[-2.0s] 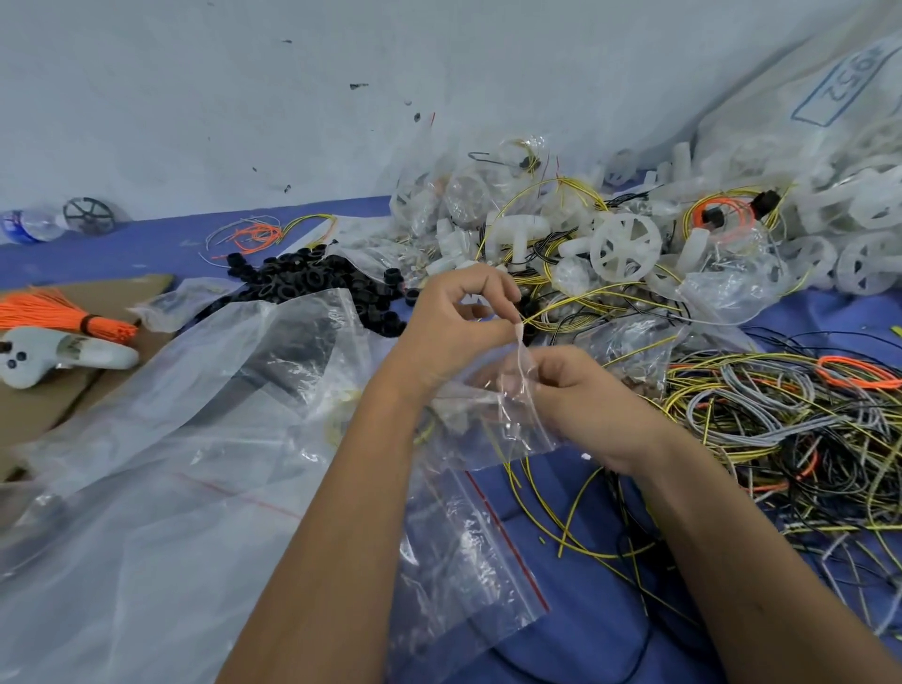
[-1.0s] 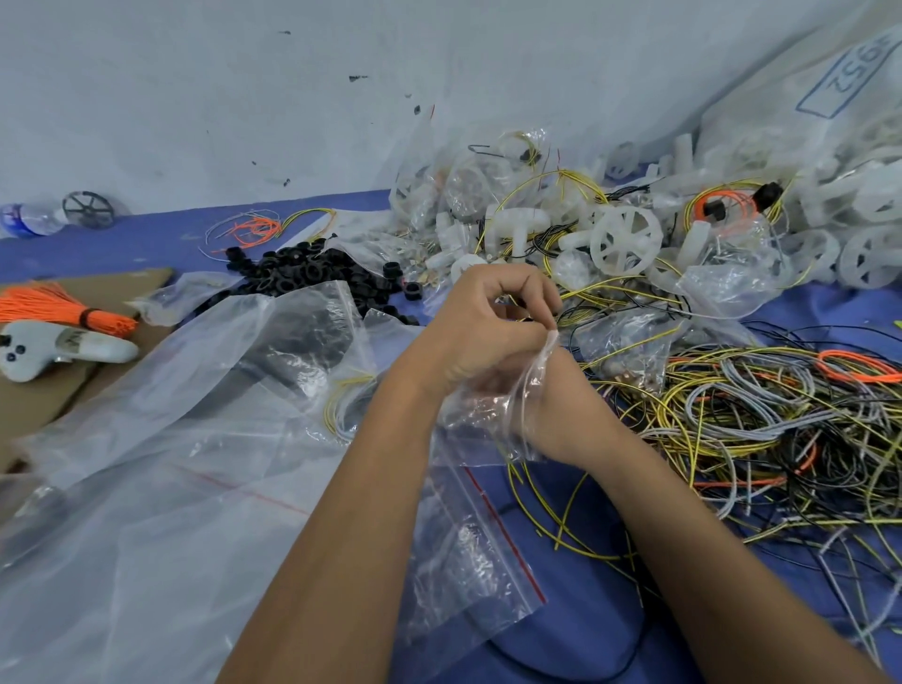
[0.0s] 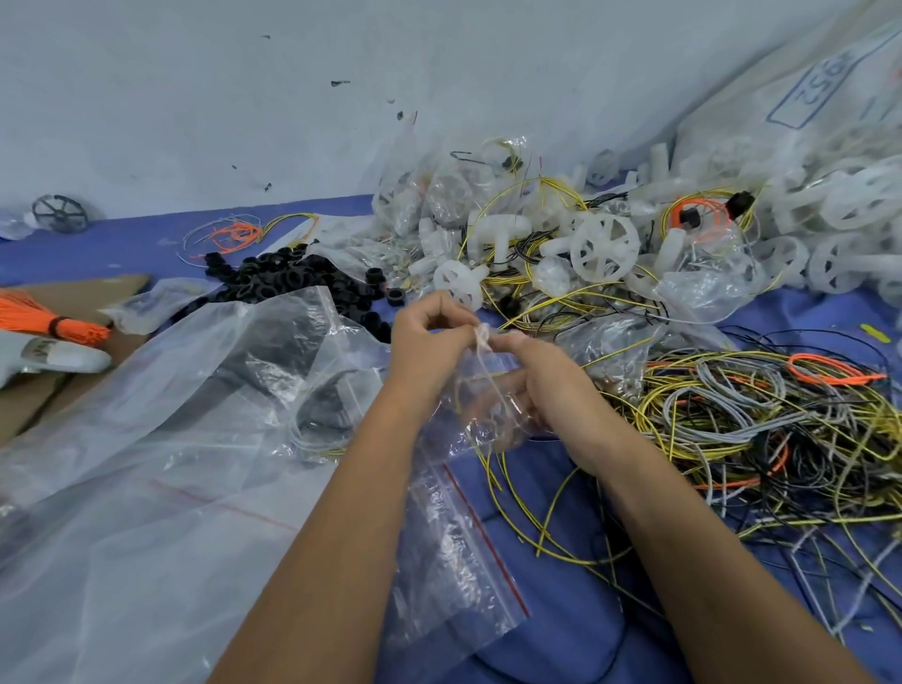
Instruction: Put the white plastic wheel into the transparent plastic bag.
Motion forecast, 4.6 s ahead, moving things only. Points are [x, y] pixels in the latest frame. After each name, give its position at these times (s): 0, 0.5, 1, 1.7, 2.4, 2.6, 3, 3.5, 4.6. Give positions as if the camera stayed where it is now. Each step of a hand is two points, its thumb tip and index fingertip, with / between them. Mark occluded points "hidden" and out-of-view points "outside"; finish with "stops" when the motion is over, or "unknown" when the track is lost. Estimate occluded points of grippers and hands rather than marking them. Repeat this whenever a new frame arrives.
transparent zip bag with coiled wires: [416, 402] [398, 397] [392, 410] [408, 392] [400, 382] [396, 382] [401, 387] [398, 397] [397, 409]
white plastic wheel: [603, 247] [608, 244] [549, 264] [494, 361] [447, 378] [432, 383] [402, 394] [385, 386] [362, 388]
left hand: [475, 343]/[478, 331] [478, 337]/[481, 328] [484, 357]/[507, 346] [468, 327]/[479, 311] [507, 319]/[530, 317] [499, 317]/[519, 312] [515, 322]/[532, 321] [501, 316]/[521, 311] [465, 341]/[479, 331]
right hand: [492, 328]/[462, 342] [591, 279]/[593, 264] [581, 256]/[569, 246] [522, 346]/[520, 343] [473, 389]/[479, 387] [476, 366]/[480, 375] [496, 378]/[519, 391] [487, 393]/[489, 413] [504, 307]/[490, 305]

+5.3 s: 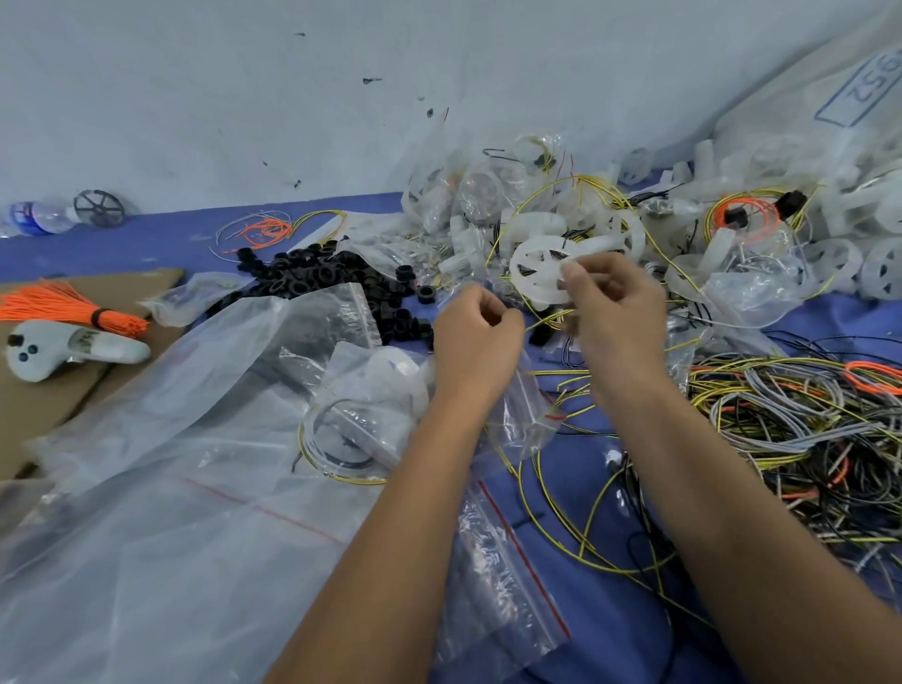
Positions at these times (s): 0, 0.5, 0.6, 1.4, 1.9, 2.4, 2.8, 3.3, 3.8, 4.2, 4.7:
transparent zip bag with coiled wires: [420, 409] [417, 421] [417, 421] [435, 411] [427, 407] [445, 401] [456, 407] [467, 400] [481, 388] [499, 383] [517, 455]
white plastic wheel: [388, 392] [373, 388] [373, 390] [369, 384] [394, 383] [409, 377] [412, 383] [417, 391] [449, 410] [475, 398] [548, 440]
white plastic wheel: [544, 271] [582, 315] [593, 313] [527, 374] [478, 419] [442, 406] [454, 422] [477, 414] [503, 407] [514, 404] [501, 502]
left hand: [507, 315]/[505, 320] [521, 344]/[513, 341] [521, 334]/[515, 328] [530, 293]/[517, 283] [570, 307]/[568, 299] [593, 324]/[595, 321] [534, 267]/[515, 297] [470, 304]/[451, 352] [473, 365]/[475, 362] [471, 387]/[487, 367] [517, 332]/[527, 353]
right hand: [573, 268]/[564, 273] [592, 327]/[586, 314] [595, 328]/[589, 316] [543, 345]/[545, 347] [501, 423]/[495, 390] [517, 430]/[513, 435] [498, 418]/[480, 405] [603, 288]/[521, 331] [557, 345]/[557, 267] [593, 310]/[591, 294] [547, 318]/[529, 315]

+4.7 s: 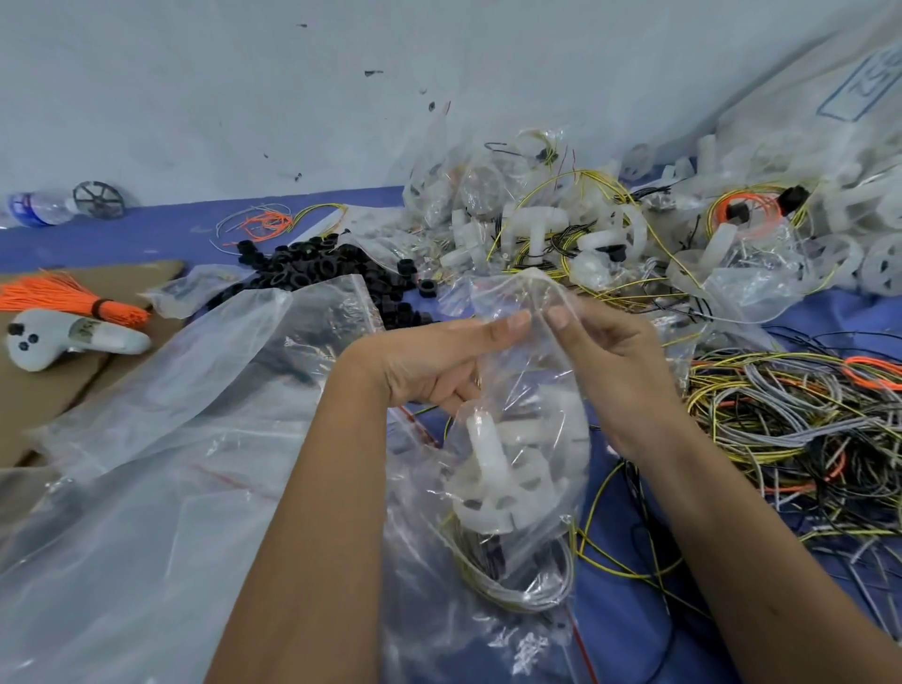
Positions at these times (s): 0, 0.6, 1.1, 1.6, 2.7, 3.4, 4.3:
transparent zip bag with coiled wires: [519, 444] [536, 474] [526, 486] [507, 476] [512, 454] [510, 457] [516, 463]
white plastic wheel: [550, 430] [575, 449] [554, 465] [536, 462] [532, 435] stops
white plastic wheel: [503, 489] [518, 519] [511, 525] [495, 518] [486, 476] stops
left hand: [519, 321]/[529, 344] [518, 397]/[544, 356] [472, 323]/[484, 336] [452, 296]/[447, 323] [445, 377]/[453, 331] [455, 336]/[443, 313] [535, 336]/[539, 333]
right hand: [550, 308]/[532, 306] [589, 292]/[568, 334] [639, 275]/[595, 355] [572, 308]/[551, 357] [570, 312]/[559, 324] [561, 318]/[553, 323] [549, 326]/[544, 336]

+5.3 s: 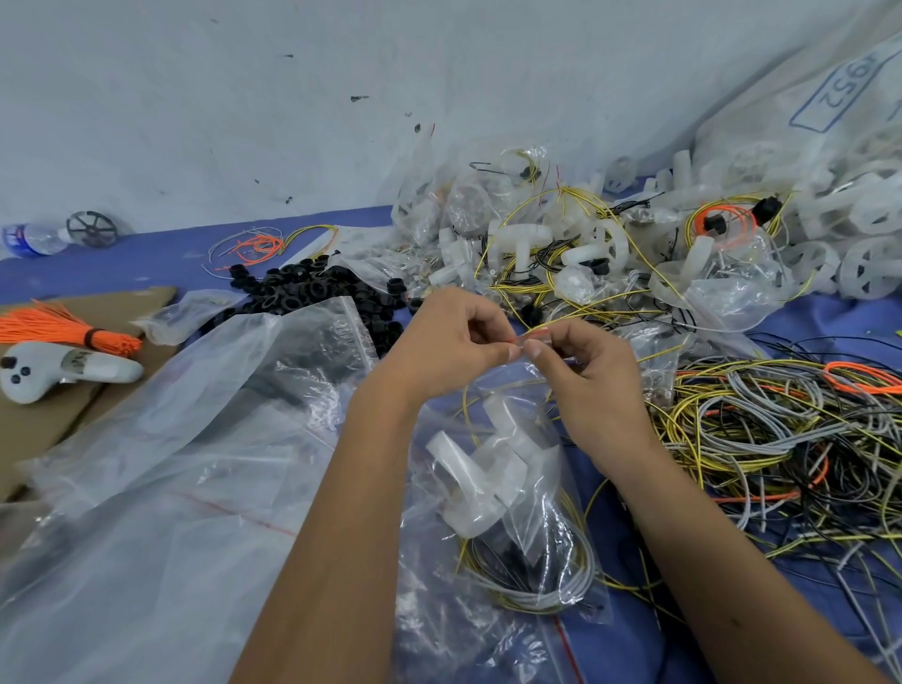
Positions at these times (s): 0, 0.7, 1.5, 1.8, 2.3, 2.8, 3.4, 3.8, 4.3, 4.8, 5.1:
left hand: [514, 354]/[515, 353] [513, 350]/[511, 351] [502, 355]/[503, 354] [492, 363]/[493, 360] [497, 367]/[496, 361] [491, 370]/[494, 359] [492, 368]/[494, 360] [502, 366]/[500, 362] [482, 362]/[483, 358] [474, 359]/[476, 352] [460, 352]/[462, 347]
right hand: [529, 342]/[522, 346] [535, 338]/[529, 342] [519, 350]/[517, 346] [521, 360]/[520, 358] [518, 362]/[520, 362] [519, 365]/[520, 364] [514, 366]/[515, 360] [518, 364]/[519, 359] [523, 360]/[522, 357] stops

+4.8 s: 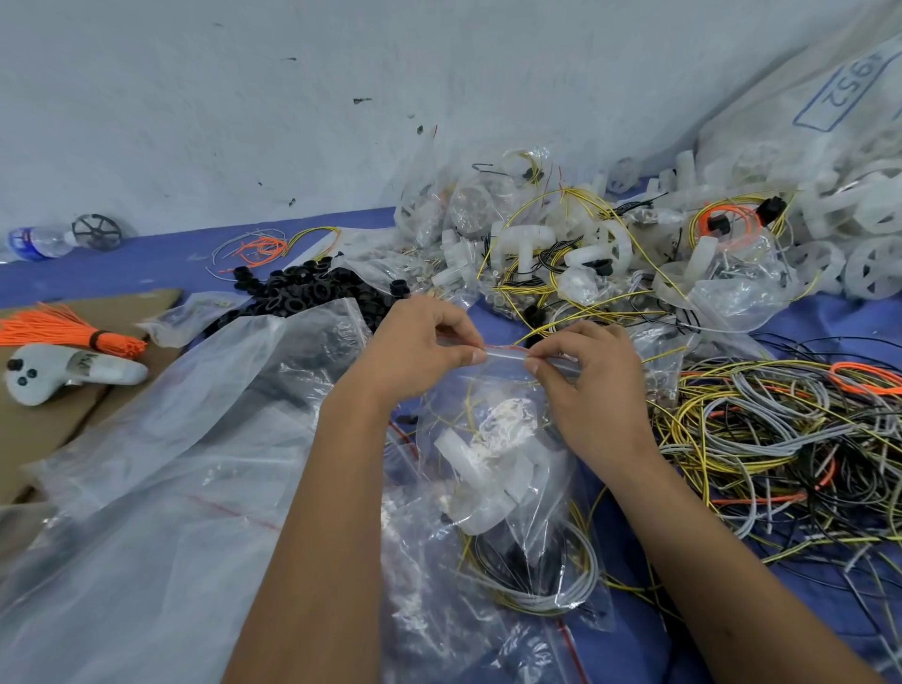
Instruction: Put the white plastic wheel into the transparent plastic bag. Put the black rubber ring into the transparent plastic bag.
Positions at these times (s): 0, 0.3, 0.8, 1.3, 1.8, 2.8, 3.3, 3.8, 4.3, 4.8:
transparent zip bag with coiled wires: [510, 479] [510, 477] [510, 476] [508, 476] [507, 467] [486, 308] [490, 168] [489, 179] stops
white plastic wheel: [524, 454] [524, 454] [524, 454] [526, 453] [525, 447] [524, 318] hidden hidden hidden hidden
white plastic wheel: [483, 491] [483, 491] [483, 490] [485, 490] [483, 490] [483, 351] hidden hidden hidden hidden
empty transparent plastic bag: [176, 406] [176, 406] [176, 406] [176, 406] [176, 406] [176, 406] [176, 406] [176, 406] [190, 410] [441, 351]
left hand: [478, 360]/[479, 354] [463, 353]/[466, 349] [454, 349]/[456, 342] [446, 348]/[445, 340] [434, 329]/[435, 322] [415, 261]/[446, 281] [364, 262]/[390, 278] [311, 302]/[293, 275] [276, 357]/[246, 331] [475, 293]/[488, 308]
right hand: [529, 359]/[528, 356] [530, 360]/[528, 356] [531, 359]/[530, 356] [535, 357]/[532, 356] [543, 350]/[542, 354] [505, 336]/[524, 299] [452, 218]/[467, 208] [412, 427]/[422, 440] [418, 432]/[420, 438] [500, 333]/[510, 315]

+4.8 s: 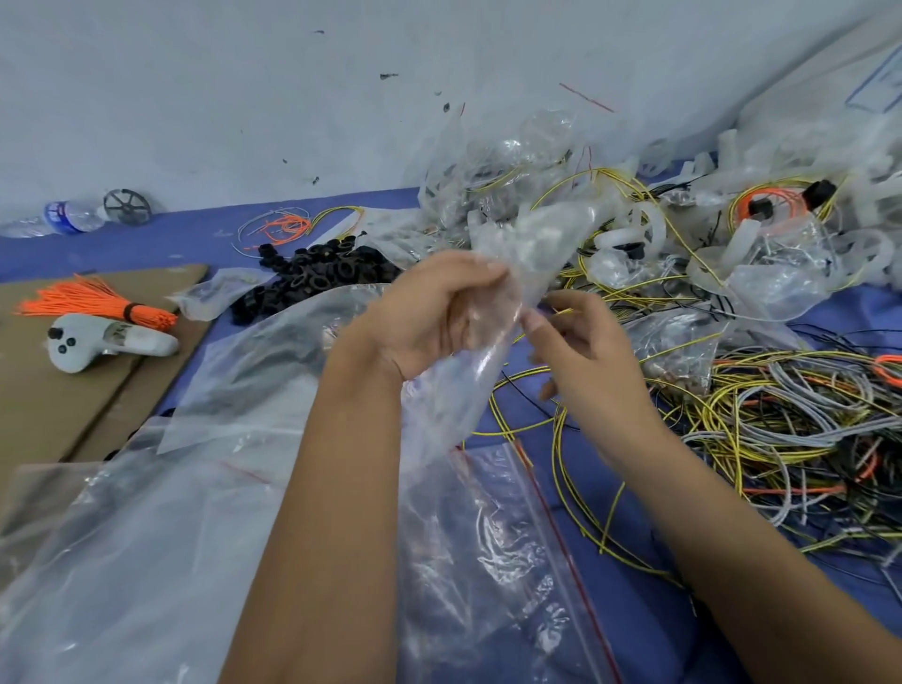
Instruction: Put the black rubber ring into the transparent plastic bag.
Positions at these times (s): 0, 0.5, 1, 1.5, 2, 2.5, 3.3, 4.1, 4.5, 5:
empty transparent plastic bag: [472, 331] [476, 361] [481, 347] [496, 335] [508, 331] [545, 321] [526, 345] [504, 382] [461, 428] [432, 440]
left hand: [507, 274]/[521, 290] [405, 275]/[415, 280] [356, 276]/[366, 290] [357, 258]/[354, 312] [337, 262]/[356, 323] [306, 274]/[339, 320] [393, 300]/[392, 299] [383, 226]/[421, 287] [399, 301]/[381, 335] [530, 336]/[502, 385]
right hand: [530, 316]/[539, 299] [530, 364]/[532, 354] [547, 352]/[543, 345] [593, 318]/[598, 340] [609, 310]/[606, 329] [638, 310]/[636, 331] [622, 332]/[616, 326] [565, 323]/[549, 318] [527, 380]/[546, 351] [514, 379]/[527, 384]

